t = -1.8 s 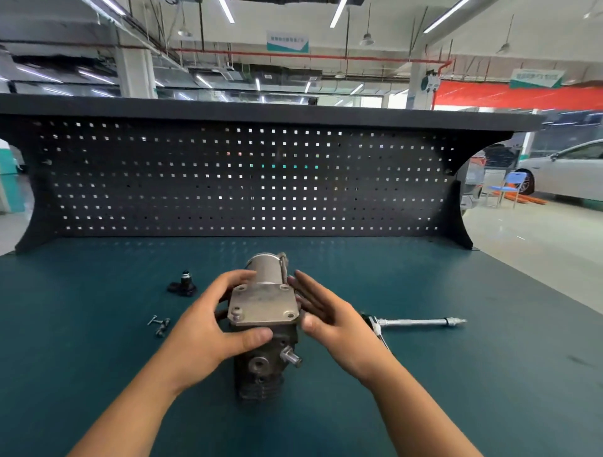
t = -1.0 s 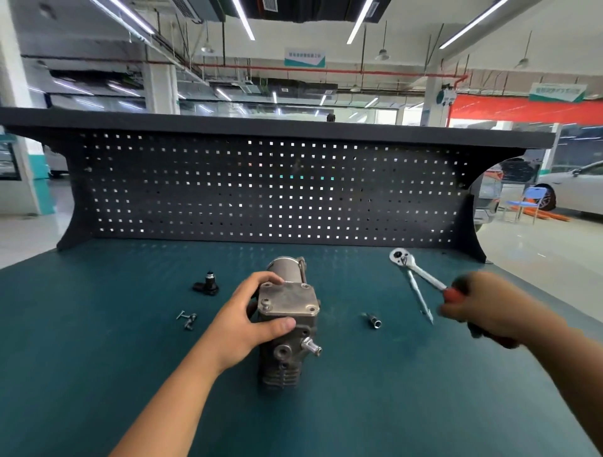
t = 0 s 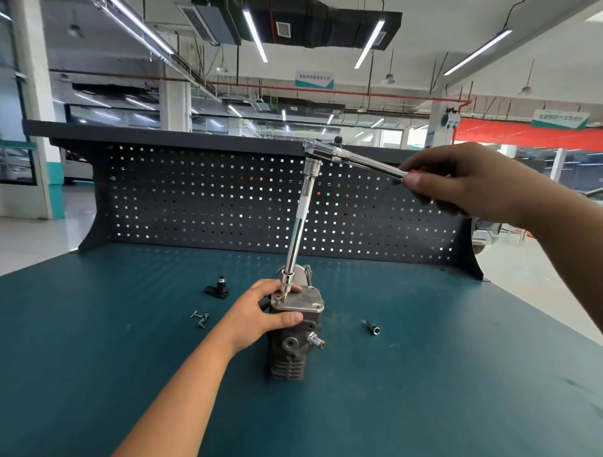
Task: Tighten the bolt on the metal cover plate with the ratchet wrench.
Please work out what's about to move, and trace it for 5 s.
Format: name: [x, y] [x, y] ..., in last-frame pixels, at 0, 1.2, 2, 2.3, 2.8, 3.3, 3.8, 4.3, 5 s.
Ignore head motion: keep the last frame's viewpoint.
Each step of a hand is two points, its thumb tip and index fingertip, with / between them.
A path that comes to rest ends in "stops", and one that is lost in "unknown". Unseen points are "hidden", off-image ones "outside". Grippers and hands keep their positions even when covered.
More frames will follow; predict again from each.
red-handled ratchet wrench with extension bar: [377, 166] [377, 164] [374, 159] [371, 153] [261, 145] [261, 142] [325, 137] [348, 144] [347, 150]
left hand: [302, 318]/[302, 290] [301, 317]/[300, 291] [302, 317]/[301, 290] [304, 304]/[302, 290] [266, 257]/[302, 289] [276, 262]/[304, 278] [286, 264]/[298, 271] [282, 263]/[297, 271] [278, 259]/[296, 284]
right hand: [402, 176]/[397, 181] [399, 170]/[395, 181] [413, 178]/[402, 146] [352, 164]/[353, 144] [208, 146]/[220, 126] [222, 142]/[230, 122] [288, 141]/[307, 121] [419, 136]/[399, 131] [388, 138]/[407, 129]

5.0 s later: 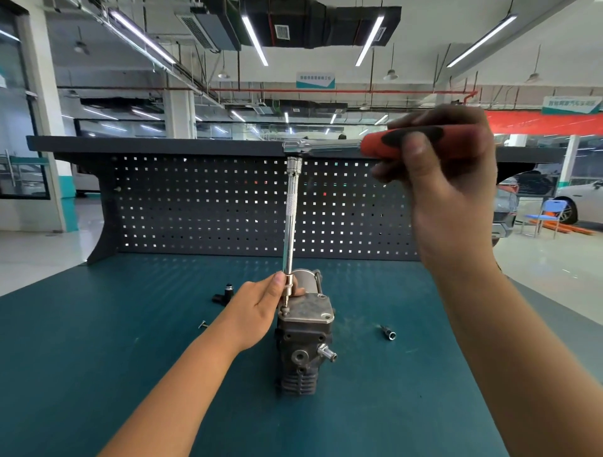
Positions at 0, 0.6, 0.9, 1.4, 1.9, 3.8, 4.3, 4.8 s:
red-handled ratchet wrench with extension bar: [353, 147] [255, 160] [362, 149] [362, 159] [356, 158] [335, 168] [348, 160] [363, 151]
left hand: [283, 267]/[305, 292] [296, 277]/[311, 289] [295, 276]/[306, 291] [292, 274]/[306, 291] [293, 273]/[300, 284] [275, 271]/[309, 288] [280, 216]/[288, 213] [288, 188]/[292, 225]
right hand: [399, 130]/[420, 119] [229, 157]/[239, 99] [425, 131]/[457, 122] [440, 156]/[401, 157] [382, 142]/[409, 129] unknown

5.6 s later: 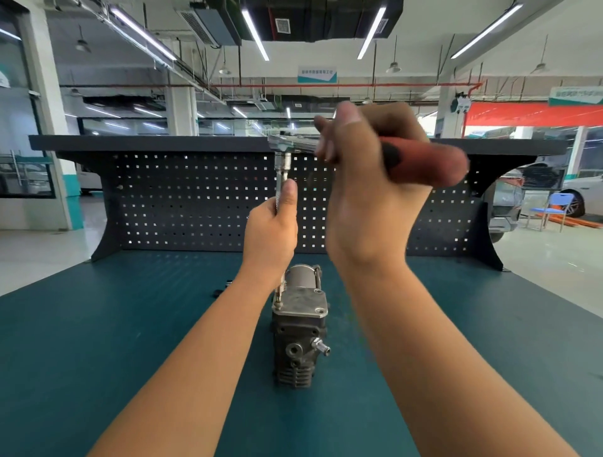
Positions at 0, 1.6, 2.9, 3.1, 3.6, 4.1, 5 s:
red-handled ratchet wrench with extension bar: [316, 147] [319, 147] [321, 154] [328, 151] stops
left hand: [298, 181]/[292, 225] [299, 195]/[307, 218] [307, 214]/[295, 232] [306, 214]/[290, 229] [313, 216]/[298, 229] [309, 218]/[291, 231] [302, 210]/[285, 230]
right hand: [328, 111]/[343, 140] [329, 120]/[343, 128] [322, 141]/[335, 149] [355, 137]/[370, 146] [352, 129]/[367, 137] [359, 131]/[375, 140] [367, 136]/[380, 145]

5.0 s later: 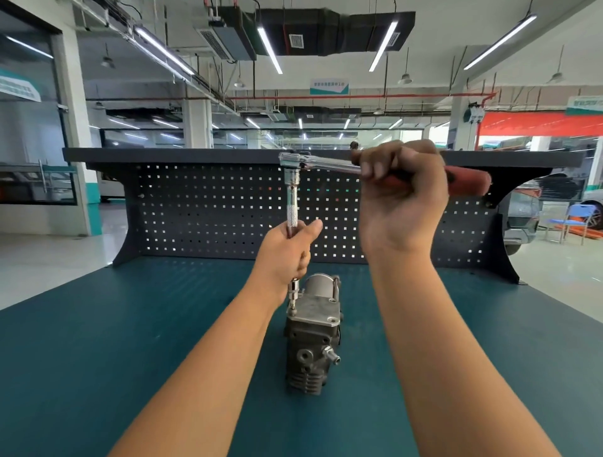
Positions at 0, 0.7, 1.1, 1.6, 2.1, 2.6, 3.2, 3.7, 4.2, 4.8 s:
red-handled ratchet wrench with extension bar: [347, 167] [347, 194] [325, 167] [343, 175] [323, 171] [303, 168] [340, 170] [308, 186] [319, 175] [348, 206]
metal compressor body with cover plate: [313, 335] [313, 335] [313, 335] [313, 335] [313, 335] [313, 335] [313, 335] [313, 335] [311, 338] [325, 329]
left hand: [318, 221]/[302, 239] [318, 222]/[321, 236] [324, 230]/[312, 242] [318, 228]/[294, 241] [311, 219]/[296, 238] [291, 216]/[273, 233] [297, 210]/[281, 250] [289, 213]/[295, 233] [306, 354]/[299, 287] [343, 328]/[315, 296]
right hand: [382, 155]/[395, 164] [328, 177]/[328, 184] [341, 157]/[353, 162] [378, 173]/[385, 181] [341, 172]/[343, 174] [328, 167]/[336, 172] [375, 169]/[389, 176] [285, 182]/[282, 183] [308, 173]/[311, 164] [323, 187]/[325, 202]

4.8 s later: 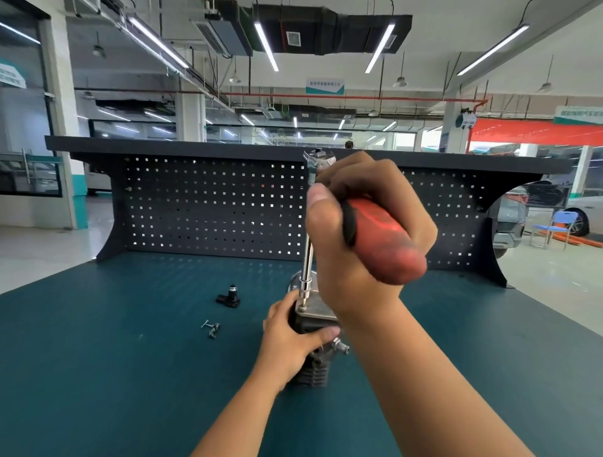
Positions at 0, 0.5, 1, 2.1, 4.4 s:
red-handled ratchet wrench with extension bar: [344, 203] [348, 185] [350, 174] [340, 173] [333, 163]
metal compressor body with cover plate: [315, 332] [316, 330] [319, 328] [327, 328] [328, 324]

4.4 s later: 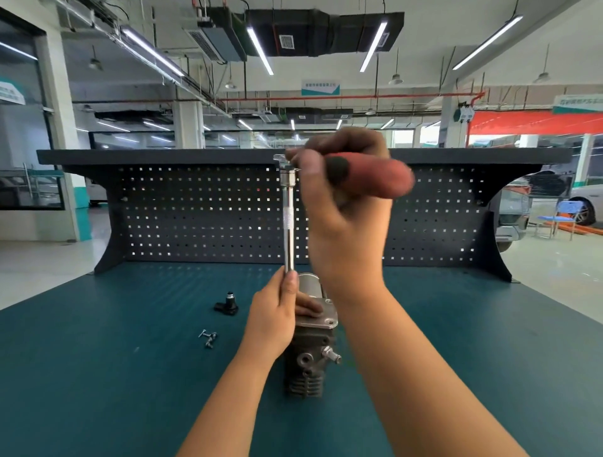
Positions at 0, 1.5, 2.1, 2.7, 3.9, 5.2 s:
red-handled ratchet wrench with extension bar: [316, 164] [334, 162] [350, 166] [310, 159] [288, 178] [372, 311]
left hand: [297, 276]/[304, 296] [296, 268]/[305, 286] [292, 268]/[307, 290] [292, 275]/[305, 285] [291, 287]/[287, 296] [343, 335]/[328, 298]
right hand: [296, 156]/[321, 146] [353, 144]/[352, 137] [377, 146]/[371, 151] [281, 161]/[287, 146] [268, 180]/[268, 165] [381, 312]/[380, 317]

